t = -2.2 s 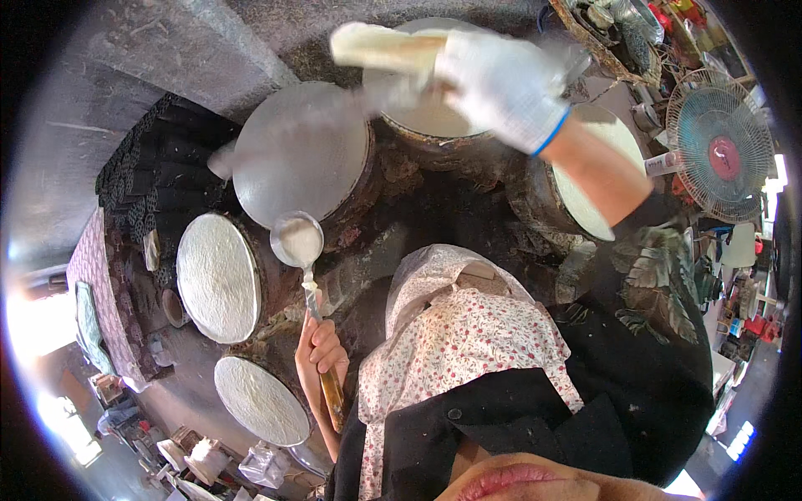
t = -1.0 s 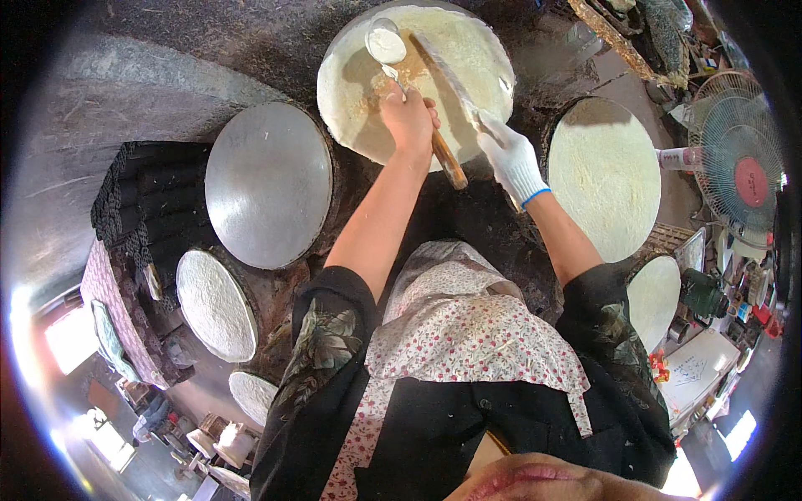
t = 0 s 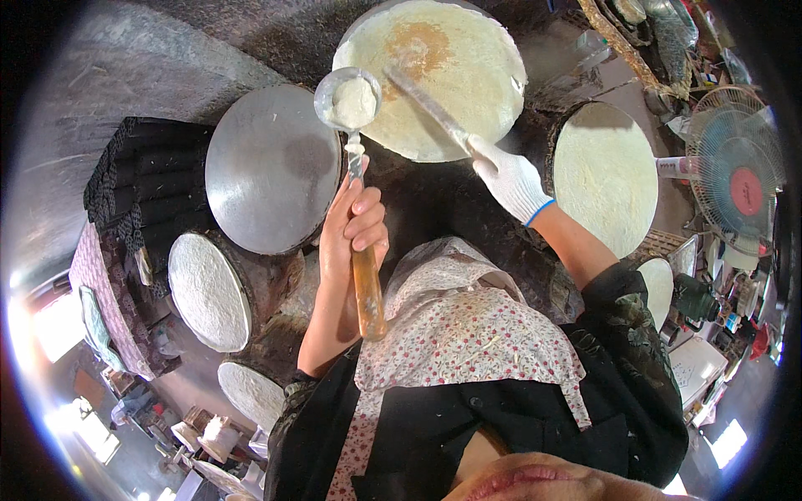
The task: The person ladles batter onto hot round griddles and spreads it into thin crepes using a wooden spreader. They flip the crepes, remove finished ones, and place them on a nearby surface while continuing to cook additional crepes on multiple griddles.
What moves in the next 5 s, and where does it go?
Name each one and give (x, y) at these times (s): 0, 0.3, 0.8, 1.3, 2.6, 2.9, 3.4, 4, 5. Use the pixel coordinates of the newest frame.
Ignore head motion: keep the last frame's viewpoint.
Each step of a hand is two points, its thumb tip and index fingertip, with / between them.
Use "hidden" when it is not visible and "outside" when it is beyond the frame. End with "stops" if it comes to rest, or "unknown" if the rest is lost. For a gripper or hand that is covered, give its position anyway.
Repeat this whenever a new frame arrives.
metal ladle with wooden handle: (356, 182) (348, 225) (325, 325) (353, 367) (357, 363) (363, 348) (369, 339) (370, 327) (447, 96)
long spreader spatula with wrapped handle: (451, 128) (449, 114) (440, 202) (455, 181) (437, 108) (436, 88) (472, 49) (450, 95) (492, 112)
crepe with browned patch: (430, 80) (430, 80) (430, 80) (430, 80) (430, 80) (453, 96) (446, 64) (454, 81) (452, 75)
left hand: (348, 181)/(360, 156) (334, 227)/(358, 197) (314, 333)/(328, 301) (348, 382)/(353, 354) (356, 380)/(358, 350) (361, 367)/(365, 337) (363, 357)/(368, 326) (362, 343)/(370, 316) (456, 88)/(432, 80)
right hand: (479, 158)/(475, 137) (479, 142)/(477, 121) (476, 242)/(466, 209) (486, 170)/(477, 164) (464, 166)/(449, 141) (478, 143)/(468, 121) (488, 97)/(490, 90) (499, 147)/(473, 122) (515, 143)/(508, 120)

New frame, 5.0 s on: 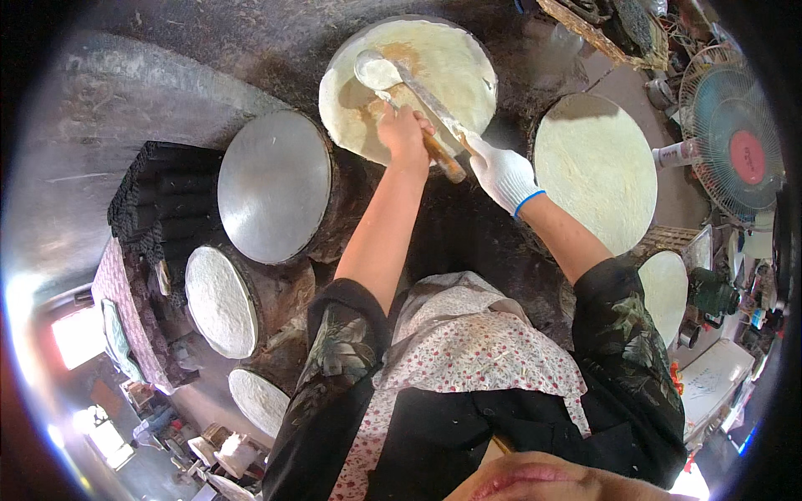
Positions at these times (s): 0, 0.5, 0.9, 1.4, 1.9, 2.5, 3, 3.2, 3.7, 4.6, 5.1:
metal ladle with wooden handle: (403, 115) (319, 184) (309, 233) (306, 233) (339, 211) (344, 186) (348, 182) (345, 181) (339, 192) (334, 211) (334, 210)
long spreader spatula with wrapped handle: (451, 125) (438, 137) (428, 132) (439, 121) (323, 167) (341, 193) (347, 195) (342, 194) (336, 203) (335, 227) (335, 226)
left hand: (409, 107)/(390, 101) (312, 183)/(323, 172) (301, 232)/(319, 209) (295, 234)/(316, 211) (325, 198)/(346, 205) (328, 189)/(352, 185) (334, 189)/(356, 183) (330, 191)/(357, 183) (329, 199)/(348, 193) (328, 228)/(349, 215) (327, 227)/(349, 215)
right hand: (478, 154)/(470, 132) (467, 169)/(462, 144) (453, 165)/(453, 146) (449, 164)/(449, 140) (367, 201)/(366, 157) (615, 32)/(615, 26) (622, 12)/(623, 11) outside (529, 39)/(531, 51) (468, 25)/(466, 25) (475, 31)/(468, 32)

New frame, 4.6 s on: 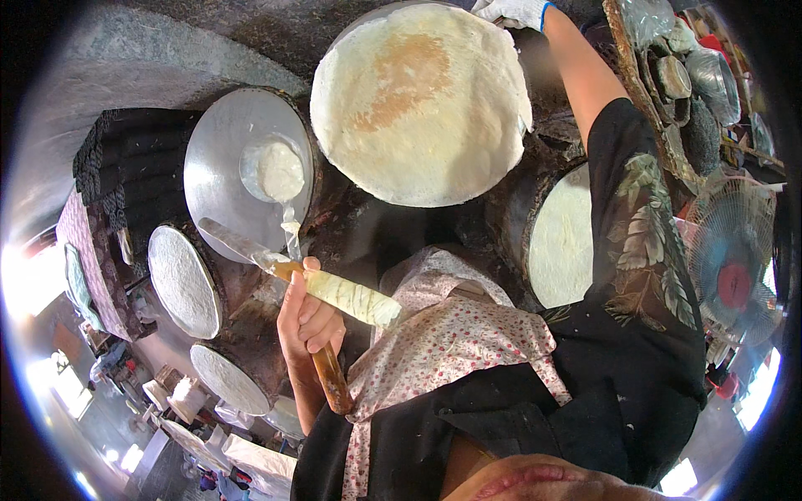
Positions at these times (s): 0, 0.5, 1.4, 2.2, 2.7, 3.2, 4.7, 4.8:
metal ladle with wooden handle: (294, 253) (295, 255) (302, 256) (298, 241) (295, 265) (300, 311) (276, 400) (277, 403)
long spreader spatula with wrapped handle: (296, 272) (296, 274) (301, 276) (296, 252) (293, 283) (298, 324) (275, 412) (278, 414)
crepe with browned patch: (420, 104) (420, 104) (420, 104) (420, 104) (397, 111) (554, 194) (600, 270) (601, 273)
left hand: (289, 272)/(310, 258) (288, 273)/(310, 261) (295, 273)/(315, 262) (288, 250)/(308, 241) (288, 287)/(307, 273) (296, 325)/(311, 316) (261, 408)/(272, 421) (266, 409)/(277, 420)
right hand: (479, 18)/(476, 16) (485, 27)/(476, 25) (485, 24)/(467, 13) (672, 96)/(669, 71) (463, 60)/(481, 41) (612, 202)/(623, 182) (550, 276)/(561, 263) (549, 284)/(567, 269)

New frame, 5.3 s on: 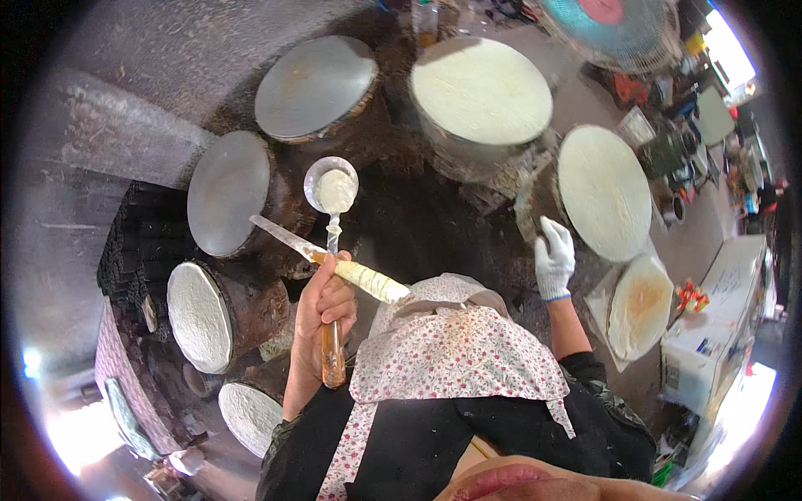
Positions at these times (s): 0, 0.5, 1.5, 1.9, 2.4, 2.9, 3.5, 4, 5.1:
metal ladle with wooden handle: (332, 257) (294, 242) (277, 212) (269, 211) (275, 215) (281, 213) (294, 258) (345, 410) (402, 446)
long spreader spatula with wrapped handle: (326, 259) (289, 251) (277, 225) (268, 223) (275, 226) (280, 224) (293, 265) (335, 416) (363, 429)
dark wiping pad: hidden outside (318, 90) (303, 99) (299, 128) hidden hidden hidden hidden
left hand: (322, 255)/(340, 256) (284, 250)/(300, 243) (273, 228)/(289, 214) (264, 225)/(281, 215) (269, 231)/(285, 213) (274, 229)/(289, 210) (289, 269)/(300, 259) (336, 413)/(352, 405) (409, 450)/(402, 444)
right hand: (544, 237)/(546, 219) outside (339, 99)/(338, 94) (323, 110)/(321, 103) (337, 174)/(331, 168) outside (376, 137)/(368, 130) (380, 404)/(336, 395) (362, 423)/(366, 419)

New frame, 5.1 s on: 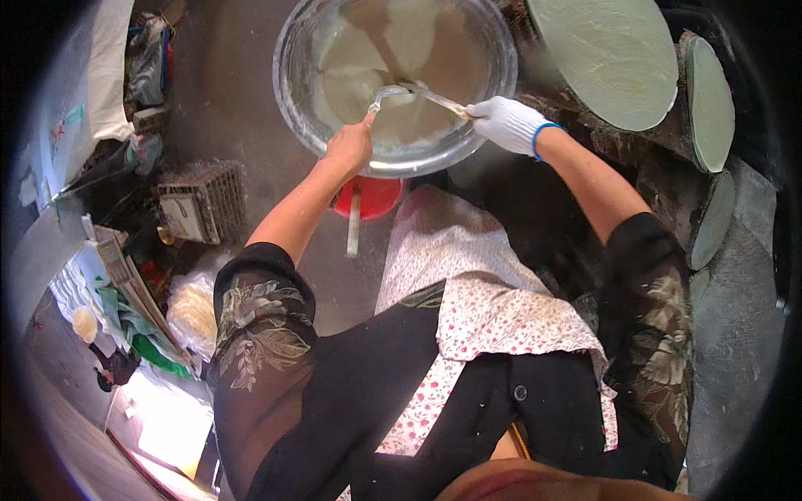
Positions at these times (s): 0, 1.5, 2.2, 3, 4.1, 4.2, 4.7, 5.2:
metal ladle with wooden handle: (371, 119) (404, 174) (674, 136) (689, 313) (710, 299) (710, 298) (703, 282) (708, 275)
long spreader spatula with wrapped handle: (457, 109) (548, 223) (682, 207) (636, 348) (652, 314) (650, 317) (667, 308) (662, 316)
left hand: (364, 131)/(370, 116) (392, 150)/(381, 184) (662, 132)/(650, 171) (692, 313)/(690, 310) (708, 302)/(711, 300) (708, 299)/(710, 297) (703, 282)/(704, 279) (706, 275)/(708, 272)
right hand: (477, 123)/(469, 120) (549, 279)/(569, 254) (646, 254)/(665, 230) (627, 347)/(631, 346) (652, 308)/(650, 312) (651, 310)/(650, 315) (662, 305)/(663, 310) (664, 310)/(659, 311)

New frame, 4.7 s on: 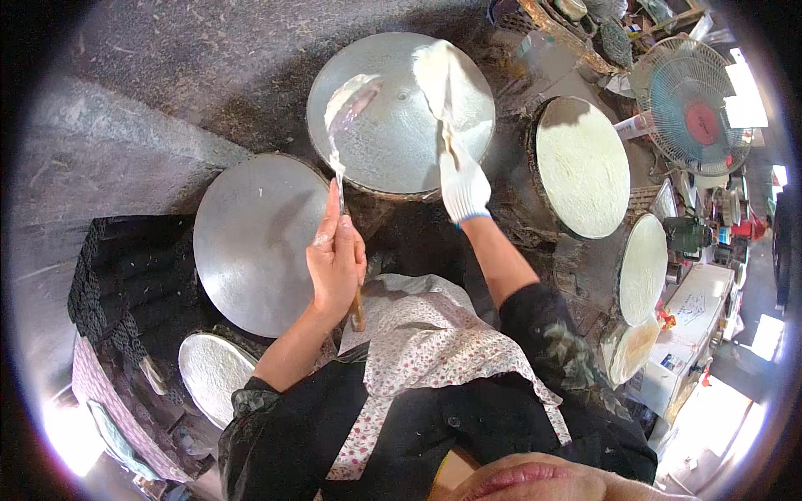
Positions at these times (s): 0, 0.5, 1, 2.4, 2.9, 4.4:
metal ladle with wooden handle: (341, 194) (321, 218) (317, 222) (377, 262) (379, 275) (367, 276)
long spreader spatula with wrapped handle: (449, 128) (469, 123) (430, 114) (426, 109) (407, 127) (475, 127)
left hand: (344, 220)/(335, 185) (329, 250)/(316, 212) (327, 258)/(312, 220) (400, 288)/(366, 262) (405, 299)/(371, 278) (385, 303)/(358, 271)
right hand: (452, 159)/(458, 133) (457, 140)/(463, 125) (442, 137)/(439, 113) (444, 116)/(429, 107) (443, 134)/(426, 128) (520, 150)/(502, 124)

